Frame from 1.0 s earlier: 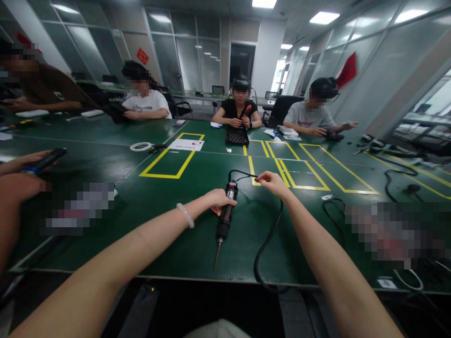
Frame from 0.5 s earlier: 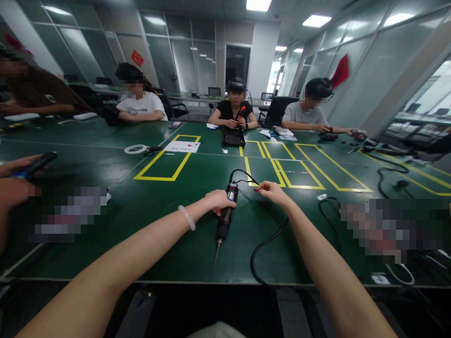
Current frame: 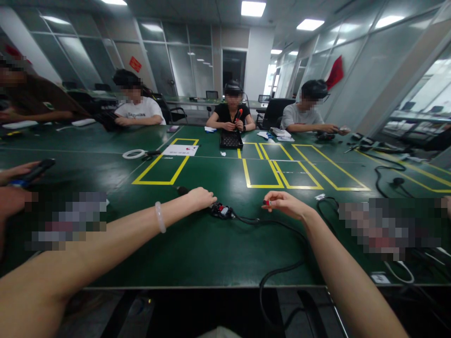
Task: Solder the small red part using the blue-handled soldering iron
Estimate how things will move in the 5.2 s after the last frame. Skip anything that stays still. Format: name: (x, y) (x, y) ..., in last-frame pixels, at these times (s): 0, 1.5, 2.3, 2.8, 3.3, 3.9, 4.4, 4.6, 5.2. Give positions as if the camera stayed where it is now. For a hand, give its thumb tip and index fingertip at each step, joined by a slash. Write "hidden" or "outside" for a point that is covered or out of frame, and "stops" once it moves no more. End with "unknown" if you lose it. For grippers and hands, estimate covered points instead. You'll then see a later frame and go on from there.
black corded electric screwdriver with blue label: (206, 203) (214, 199) (227, 198) (239, 196) (239, 196) (237, 196) (236, 196) (231, 195) (224, 196)
small red part: (266, 204) (232, 197) (240, 191) (249, 187) (247, 191) (245, 192) (246, 189) (243, 190) (233, 202)
left hand: (206, 203)/(212, 203) (211, 197)/(209, 194) (233, 197)/(228, 185) (243, 198)/(250, 189) (246, 200)/(236, 189) (242, 199)/(233, 189) (246, 205)/(239, 199) (236, 204)/(234, 196) (221, 204)/(220, 193)
right hand: (270, 205)/(266, 203) (233, 200)/(233, 198) (241, 194)/(242, 192) (250, 189)/(252, 188) (247, 192)/(248, 191) (245, 193)/(246, 192) (248, 191)/(250, 190) (245, 192)/(245, 190) (234, 207)/(232, 202)

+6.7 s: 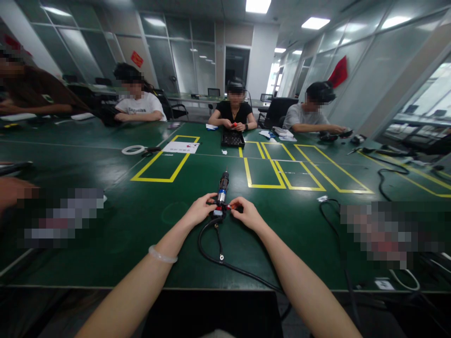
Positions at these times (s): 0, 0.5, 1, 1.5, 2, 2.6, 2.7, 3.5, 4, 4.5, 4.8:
black corded electric screwdriver with blue label: (222, 195) (222, 195) (222, 195) (222, 196) (222, 195) (222, 195) (222, 194) (211, 199) (205, 207) stops
small red part: (230, 207) (229, 207) (230, 208) (230, 207) (230, 205) (235, 199) (237, 198) (249, 191) stops
left hand: (217, 207)/(218, 195) (216, 207)/(218, 195) (216, 206)/(218, 195) (216, 206)/(218, 195) (216, 206)/(218, 195) (207, 198)/(222, 186) (211, 194)/(230, 191) (217, 208)/(217, 199) (217, 213)/(214, 202) stops
right hand: (233, 212)/(230, 207) (233, 212)/(230, 207) (233, 212)/(231, 207) (234, 212)/(230, 207) (234, 210)/(231, 205) (237, 204)/(237, 199) (238, 202)/(238, 198) (249, 195)/(251, 192) stops

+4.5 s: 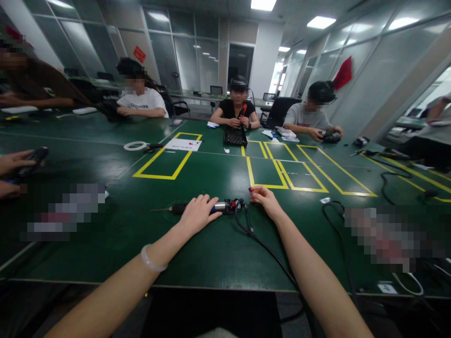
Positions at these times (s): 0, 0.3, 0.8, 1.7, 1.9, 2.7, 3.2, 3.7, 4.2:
black corded electric screwdriver with blue label: (207, 207) (208, 207) (210, 206) (213, 195) (219, 194) (239, 201) (238, 201) (240, 201) (243, 200)
small red part: (251, 190) (251, 190) (252, 190) (224, 220) (233, 210) (228, 211) (223, 210) (224, 209) (226, 206)
left hand: (220, 212)/(218, 200) (220, 212)/(217, 201) (215, 211)/(219, 203) (219, 199)/(213, 183) (220, 201)/(224, 188) (218, 201)/(226, 194) (216, 203)/(225, 199) (224, 213)/(226, 208) (221, 208)/(222, 207)
right hand: (253, 195)/(252, 191) (253, 195)/(253, 191) (253, 195)/(253, 191) (229, 225)/(225, 219) (236, 213)/(233, 208) (231, 217)/(230, 213) (225, 215)/(226, 213) (225, 212)/(227, 210) (227, 209)/(228, 208)

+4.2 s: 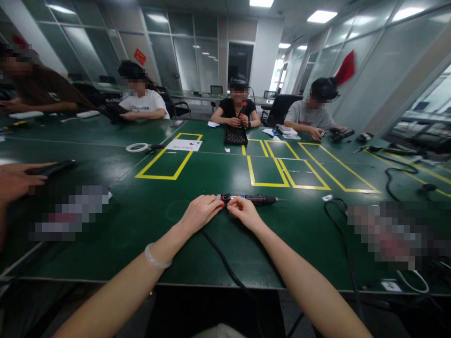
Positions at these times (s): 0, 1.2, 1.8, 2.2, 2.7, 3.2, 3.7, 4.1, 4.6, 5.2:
left hand: (221, 207)/(222, 206) (224, 208)/(223, 209) (222, 207)/(223, 203) (220, 209)/(222, 202) (220, 211)/(222, 203) (220, 211)/(222, 203) (220, 209)/(223, 205) (220, 209)/(223, 205) (220, 211)/(223, 205) (208, 198)/(214, 197)
right hand: (227, 207)/(228, 207) (241, 205)/(240, 196) (240, 206)/(240, 198) (240, 209)/(240, 200) (240, 209)/(239, 200) (240, 207)/(240, 199) (242, 207)/(242, 198) (240, 207)/(240, 199) (240, 208)/(240, 199) (221, 210)/(219, 195)

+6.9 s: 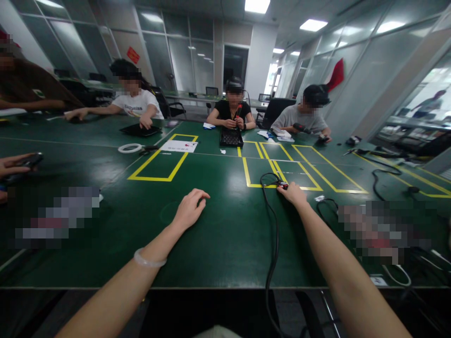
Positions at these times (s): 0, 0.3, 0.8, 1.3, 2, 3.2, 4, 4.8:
black corded electric screwdriver with blue label: (293, 192) (302, 189) (298, 189) (289, 190) (300, 189) (245, 201) (228, 209) (223, 200)
left hand: (204, 200)/(209, 199) (205, 200)/(210, 200) (206, 201)/(211, 201) (209, 202)/(212, 203) (208, 202)/(212, 204) (213, 203)/(214, 200) (207, 208)/(209, 207) (194, 194)/(195, 194)
right hand: (279, 187)/(290, 187) (288, 185)/(302, 184) (285, 184)/(295, 183) (274, 187)/(282, 184) (287, 181)/(299, 185) (223, 200)/(234, 194) (226, 217)/(225, 203) (227, 211)/(223, 202)

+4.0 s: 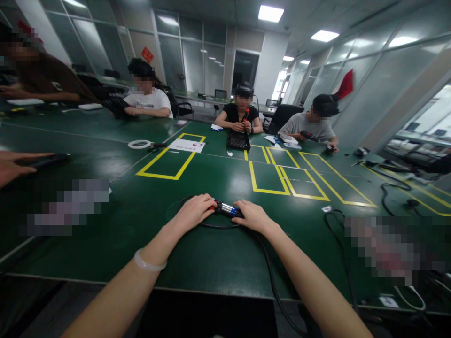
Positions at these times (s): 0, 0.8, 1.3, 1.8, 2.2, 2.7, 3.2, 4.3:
black corded electric screwdriver with blue label: (235, 212) (231, 203) (230, 199) (231, 198) (233, 196) (234, 197) (233, 199) (232, 201)
left hand: (215, 210)/(216, 209) (203, 195)/(203, 195) (213, 205)/(211, 207) (214, 204)/(215, 202) (225, 213)/(226, 208) (227, 211)/(232, 205) (223, 217)/(230, 203) (223, 218)/(232, 203)
right hand: (233, 220)/(233, 206) (235, 214)/(231, 205) (235, 215)/(235, 196) (234, 215)/(226, 204) (229, 215)/(227, 210) (233, 211)/(236, 209) (234, 221)/(232, 217) (230, 219)/(227, 218)

